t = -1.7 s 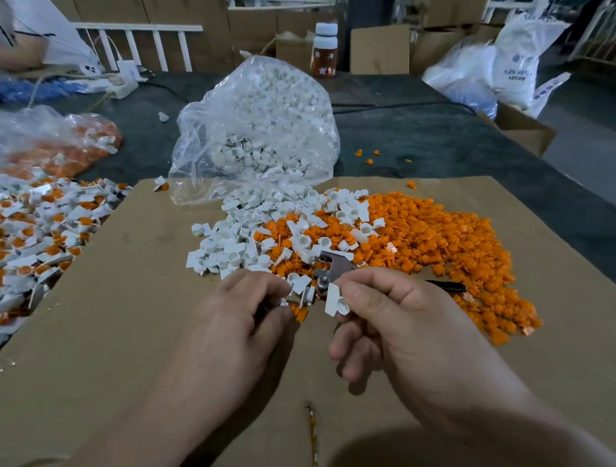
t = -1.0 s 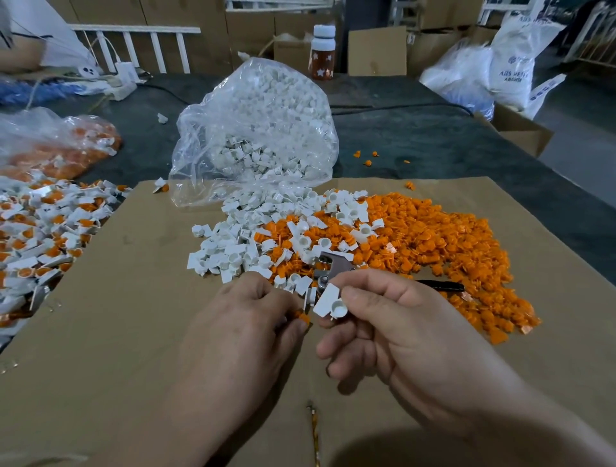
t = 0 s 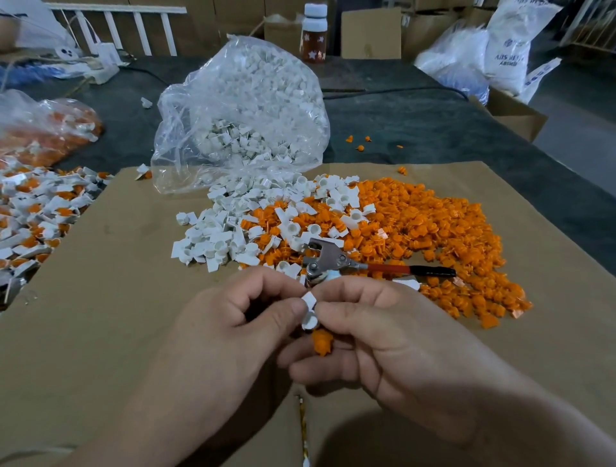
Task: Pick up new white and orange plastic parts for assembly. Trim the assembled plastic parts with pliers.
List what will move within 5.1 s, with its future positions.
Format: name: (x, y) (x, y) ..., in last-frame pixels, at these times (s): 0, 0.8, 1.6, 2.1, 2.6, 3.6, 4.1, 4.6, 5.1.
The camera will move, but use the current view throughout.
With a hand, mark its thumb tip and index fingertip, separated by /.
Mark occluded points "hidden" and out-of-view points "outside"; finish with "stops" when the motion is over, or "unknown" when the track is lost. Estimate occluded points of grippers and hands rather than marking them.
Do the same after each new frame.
pliers with red and black handles: (336, 262) (336, 262) (336, 262) (336, 262) (336, 262) (336, 262) (342, 273) (339, 253) (325, 288)
white plastic part: (309, 310) (271, 287) (291, 293) (301, 300) (295, 300) (294, 299) (259, 271) (243, 260) (247, 261)
orange plastic cap: (322, 341) (318, 298) (306, 303) (306, 305) (307, 307) (307, 306) (271, 274) (256, 263) (263, 263)
left hand: (307, 306)/(308, 287) (272, 314)/(274, 290) (296, 306)/(294, 298) (311, 309)/(309, 300) (304, 329)/(297, 303) (316, 333)/(295, 303) (267, 297)/(267, 283) (261, 293)/(253, 270) (257, 286)/(255, 267)
right hand: (307, 309)/(289, 304) (326, 315)/(304, 294) (307, 308)/(295, 300) (310, 312)/(306, 319) (318, 306)/(303, 296) (330, 292)/(322, 282) (361, 312)/(363, 241) (373, 290)/(367, 256) (356, 318)/(341, 289)

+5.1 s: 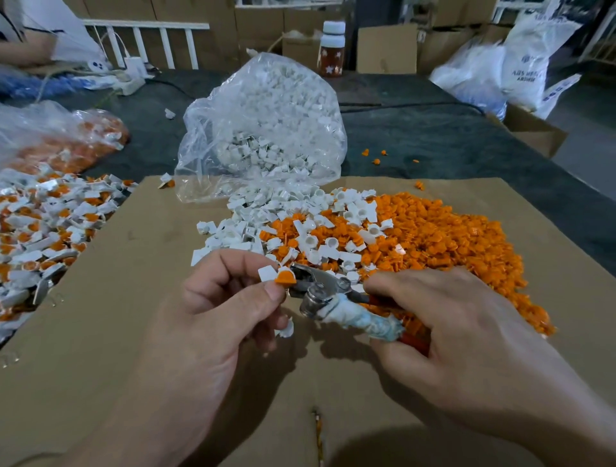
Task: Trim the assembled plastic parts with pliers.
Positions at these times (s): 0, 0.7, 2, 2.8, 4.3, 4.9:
pliers with red and black handles: (346, 304) (348, 307) (350, 309) (354, 287) stops
white plastic part: (270, 274) (274, 280) (272, 277) (325, 317) hidden hidden
orange plastic cap: (286, 277) (287, 286) (286, 285) (336, 318) hidden hidden
left hand: (280, 300)/(278, 281) (281, 302)/(280, 284) (273, 290)/(273, 280) (330, 323)/(331, 311) unknown
right hand: (377, 337)/(361, 305) (379, 335)/(362, 297) (349, 334)/(366, 322) (344, 317)/(344, 325) unknown

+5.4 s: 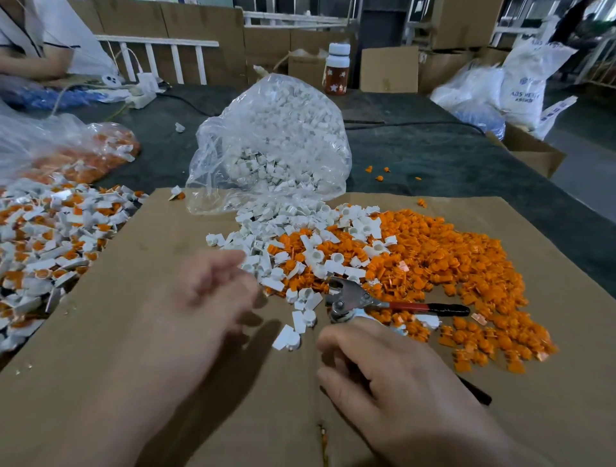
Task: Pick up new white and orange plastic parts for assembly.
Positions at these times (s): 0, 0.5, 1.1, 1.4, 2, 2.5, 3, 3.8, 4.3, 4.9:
white plastic part: (286, 339) (286, 339) (329, 368) (332, 331) (320, 340) (318, 334) (303, 315) (289, 300) (296, 318) (295, 305)
orange plastic cap: hidden hidden hidden hidden hidden hidden hidden hidden (346, 300) (324, 314)
left hand: (254, 272)/(246, 255) (327, 342)/(322, 327) (294, 320)/(307, 300) (317, 345)/(339, 313) (330, 342)/(324, 334) (321, 333)/(310, 343) (311, 316)/(307, 327) (303, 307)/(299, 322) (309, 312)/(298, 322) (316, 308)/(305, 317)
right hand: (308, 368)/(309, 347) (307, 367)/(298, 321) (307, 362)/(310, 338) (328, 328)/(341, 330) (382, 294)/(385, 280) (339, 253)/(320, 225) (352, 246)/(343, 237) (359, 263)/(350, 259) (350, 296)/(335, 299) (334, 323)/(317, 302)

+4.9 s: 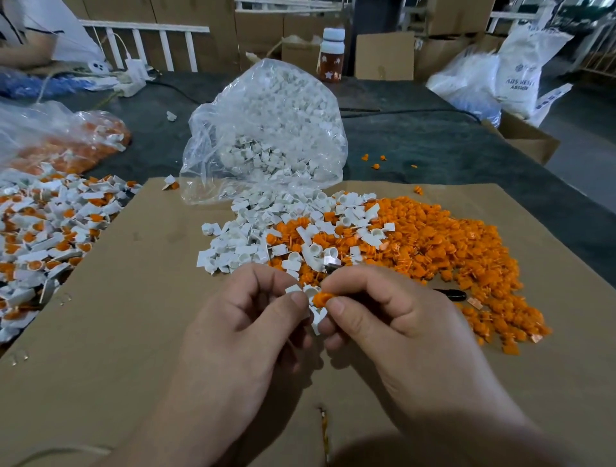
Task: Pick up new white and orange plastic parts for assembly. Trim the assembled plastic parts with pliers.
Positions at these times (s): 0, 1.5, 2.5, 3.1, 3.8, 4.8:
pliers with red and black handles: (334, 268) (334, 268) (334, 268) (364, 300) (354, 285) (350, 299)
white plastic part: (294, 291) (310, 314) (311, 307) (278, 278) stops
orange plastic cap: (322, 299) (320, 321) (324, 313) (289, 282) stops
left hand: (315, 294)/(303, 303) (317, 328)/(319, 312) (350, 349)/(317, 321) (292, 300)/(287, 292) (297, 302)/(284, 287) (314, 313)/(290, 294)
right hand: (333, 308)/(315, 288) (310, 340)/(320, 341) (339, 291)/(324, 281) (379, 336)/(375, 267) (369, 321)/(351, 272) (367, 333)/(345, 287)

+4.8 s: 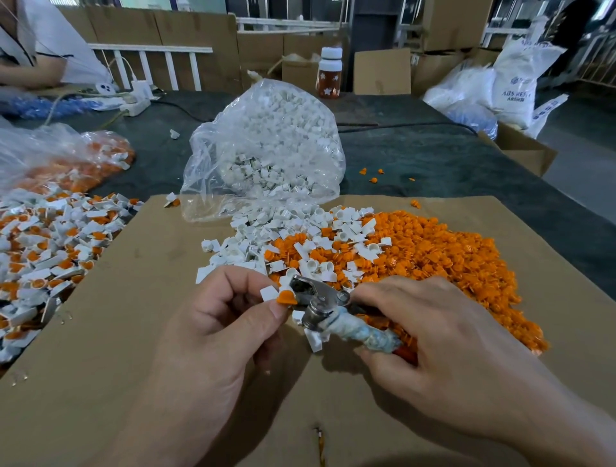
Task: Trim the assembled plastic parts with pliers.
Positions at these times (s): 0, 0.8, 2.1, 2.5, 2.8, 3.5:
pliers with red and black handles: (344, 317) (350, 331) (351, 332) (349, 335) (355, 317) (364, 292)
white plastic part: (271, 294) (289, 305) (293, 305) (289, 303) (289, 316) (321, 332)
orange plastic cap: (287, 299) (301, 312) (305, 313) (301, 311) (302, 322) (332, 328)
left hand: (308, 331)/(285, 312) (290, 324)/(293, 316) (293, 325)/(297, 312) (288, 318)/(289, 307) (288, 328)/(291, 332) (332, 317)/(324, 334)
right hand: (361, 351)/(340, 303) (349, 351)/(377, 359) (357, 353)/(384, 357) (351, 356)/(378, 360) (346, 350)/(357, 300) (331, 329)/(339, 342)

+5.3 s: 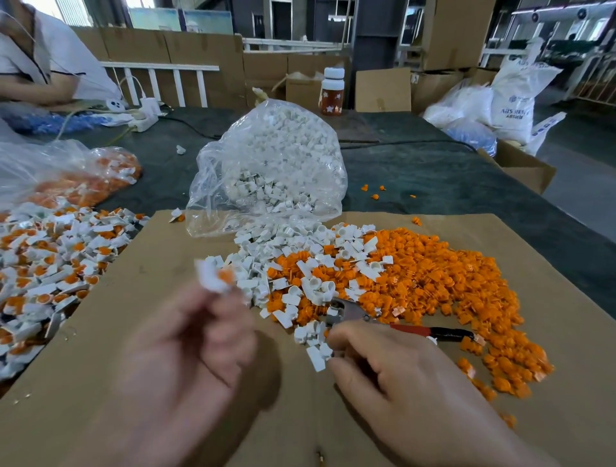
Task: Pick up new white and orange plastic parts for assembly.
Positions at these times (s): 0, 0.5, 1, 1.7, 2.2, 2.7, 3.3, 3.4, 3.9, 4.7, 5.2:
white plastic part: (317, 358) (326, 367) (335, 375) (328, 359) (314, 345) (320, 351) (306, 340) (301, 339) (306, 334) (312, 343) (311, 340)
orange plastic cap: hidden hidden hidden hidden hidden hidden (382, 303) (353, 325) (332, 334) (325, 348) (325, 349)
right hand: (326, 355)/(325, 346) (303, 375)/(303, 336) (324, 371)/(320, 344) (312, 363)/(311, 346) (419, 295)/(417, 284) (424, 300)/(420, 307) (384, 302)/(382, 288) (357, 325)/(354, 308) (334, 338)/(333, 324) (324, 354)/(307, 337) (334, 347)/(328, 324)

